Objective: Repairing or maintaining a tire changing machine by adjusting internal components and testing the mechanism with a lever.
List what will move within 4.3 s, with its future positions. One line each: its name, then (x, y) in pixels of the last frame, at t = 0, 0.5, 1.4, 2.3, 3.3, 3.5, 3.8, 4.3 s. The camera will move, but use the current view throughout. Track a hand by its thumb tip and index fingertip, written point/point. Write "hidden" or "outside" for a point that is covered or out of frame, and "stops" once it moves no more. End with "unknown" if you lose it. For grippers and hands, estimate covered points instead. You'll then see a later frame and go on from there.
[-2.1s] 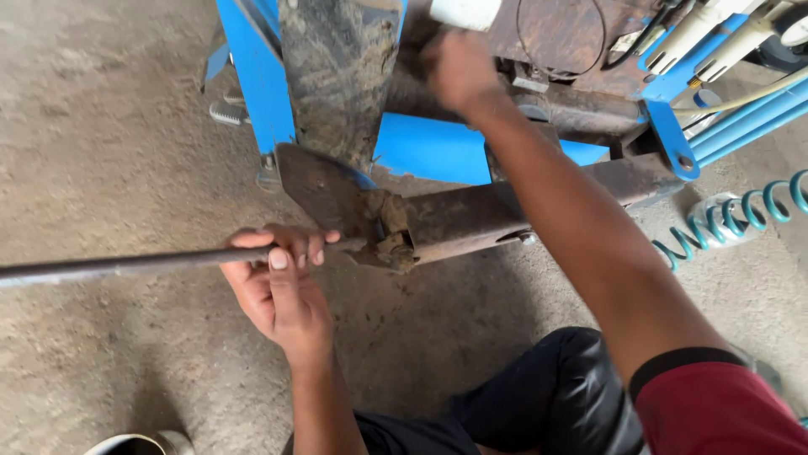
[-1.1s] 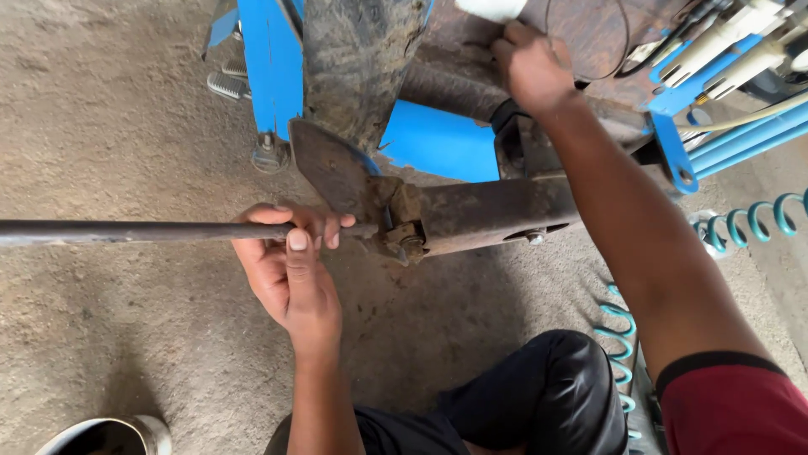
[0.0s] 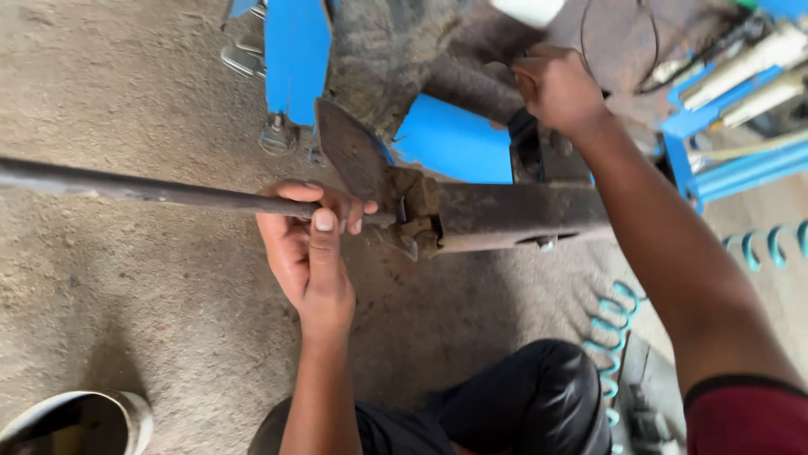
long metal lever with black grip and bead breaker shovel: (145, 191) (145, 195) (146, 190) (152, 188) (162, 194) (167, 196) (181, 194) (148, 185)
small flat metal scraper blade: (500, 71) (476, 54) hidden hidden (494, 63) hidden hidden hidden
left hand: (323, 210)/(315, 200) (324, 210)/(319, 201) (326, 210)/(318, 202) (332, 212)/(326, 203) (330, 220)/(330, 212) (331, 216)/(333, 209) (339, 216)/(337, 208) (328, 219)/(335, 206)
right hand: (522, 74)/(523, 75) (508, 57)/(502, 54) (525, 70)/(520, 61) (522, 71)/(521, 70) (510, 76)/(505, 71) (494, 72)/(493, 71) (499, 75)/(494, 71) (505, 71)/(497, 71)

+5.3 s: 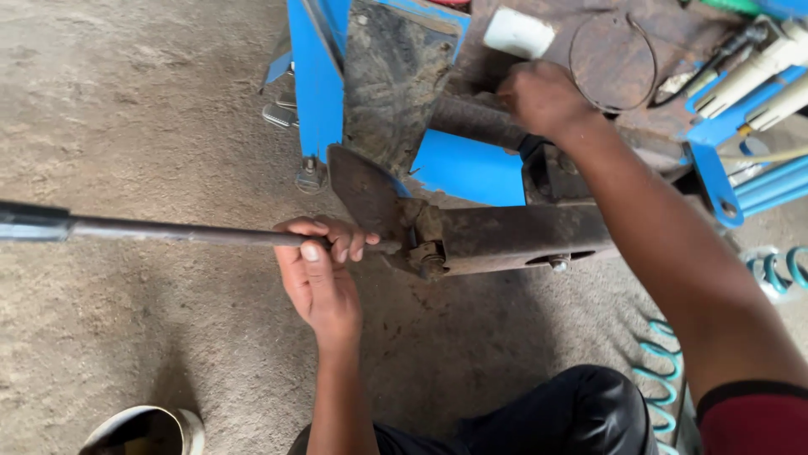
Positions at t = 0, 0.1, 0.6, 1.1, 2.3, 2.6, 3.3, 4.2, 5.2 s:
long metal lever with black grip and bead breaker shovel: (158, 231) (159, 229) (153, 234) (155, 236) (140, 242) (184, 234) stops
small flat metal scraper blade: (490, 97) hidden hidden hidden hidden hidden hidden hidden (563, 99)
left hand: (307, 247)/(322, 233) (310, 245)/(325, 234) (306, 247)/(320, 235) (308, 248)/(322, 236) (304, 251)/(316, 238) (342, 328)/(316, 314) (500, 333)/(473, 302) (506, 333)/(483, 309) (509, 332)/(482, 310)
right hand: (508, 95)/(499, 90) (513, 94)/(506, 89) (489, 91)/(485, 87) (487, 92)/(486, 90) (472, 94)/(471, 84) (499, 126)/(481, 109) (492, 81)/(483, 71) (465, 90)/(456, 78) (578, 110)/(576, 103)

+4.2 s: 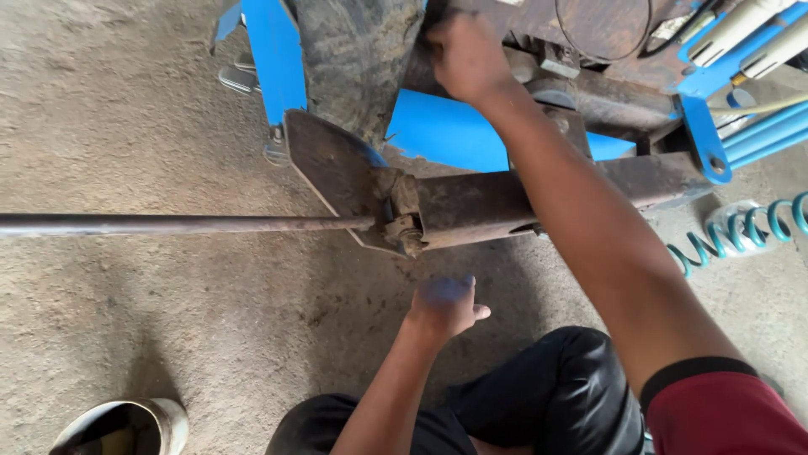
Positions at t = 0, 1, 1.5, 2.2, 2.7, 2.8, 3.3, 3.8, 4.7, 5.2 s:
small flat metal scraper blade: hidden (556, 58) hidden hidden hidden hidden (693, 212) (676, 210) (582, 270) hidden
left hand: (487, 308)/(464, 284) (490, 307)/(463, 284) (489, 308)/(462, 286) (487, 309)/(464, 284) (455, 322)/(436, 298) (452, 322)/(432, 300) (454, 335)/(428, 316) (449, 329)/(424, 311) (455, 330)/(430, 309) (458, 331)/(431, 311)
right hand: (450, 45)/(440, 31) (572, 71)/(570, 63) (528, 71)/(537, 63) (534, 84)/(530, 80) (755, 188)/(751, 175) (671, 237)/(669, 229) (683, 229)/(670, 235) (669, 236)/(667, 242) (586, 285)/(587, 302) (559, 309)/(556, 302)

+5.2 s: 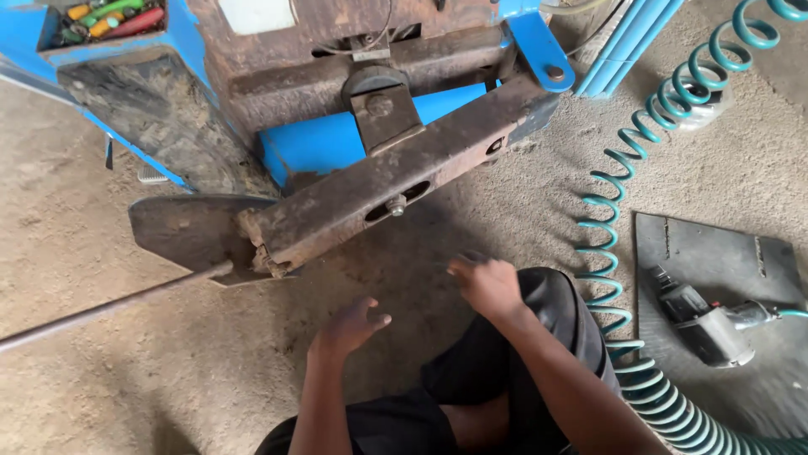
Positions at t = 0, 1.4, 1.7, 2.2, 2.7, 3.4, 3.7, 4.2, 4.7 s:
small flat metal scraper blade: hidden (525, 168) (497, 177) (508, 152) (448, 200) (442, 178) (447, 137) (366, 165) (320, 221)
left hand: (387, 317)/(372, 305) (383, 319)/(367, 305) (383, 318)/(367, 306) (381, 316)/(366, 302) (382, 314)/(366, 300) (381, 312)/(365, 297) (382, 309)/(367, 294) (382, 306)/(367, 289) (390, 299)/(374, 285)
right hand: (460, 268)/(454, 263) (524, 185)/(520, 192) (510, 179)/(497, 183) (502, 183)/(487, 177) (472, 202)/(464, 201) (488, 166)/(476, 169) (485, 124)/(482, 117) (397, 156)/(393, 149) (357, 204)/(352, 203)

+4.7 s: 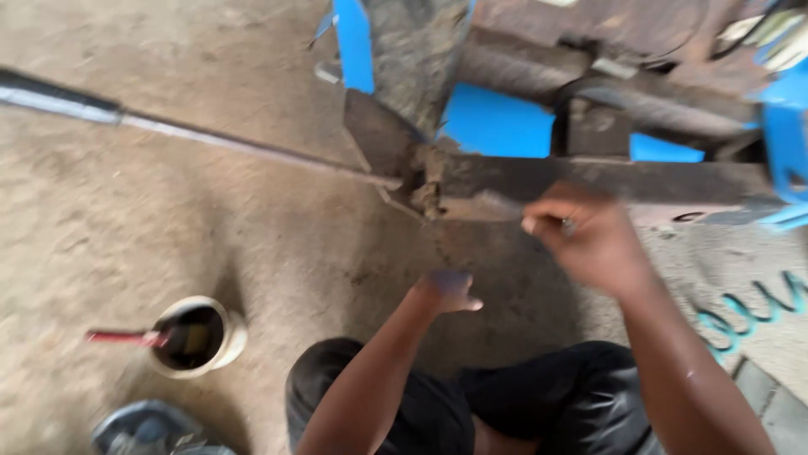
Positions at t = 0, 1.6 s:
small flat metal scraper blade: (505, 205) (516, 322)
left hand: (478, 305)/(465, 285) (490, 30)/(480, 13)
right hand: (549, 207)/(545, 204) (528, 335)/(527, 333)

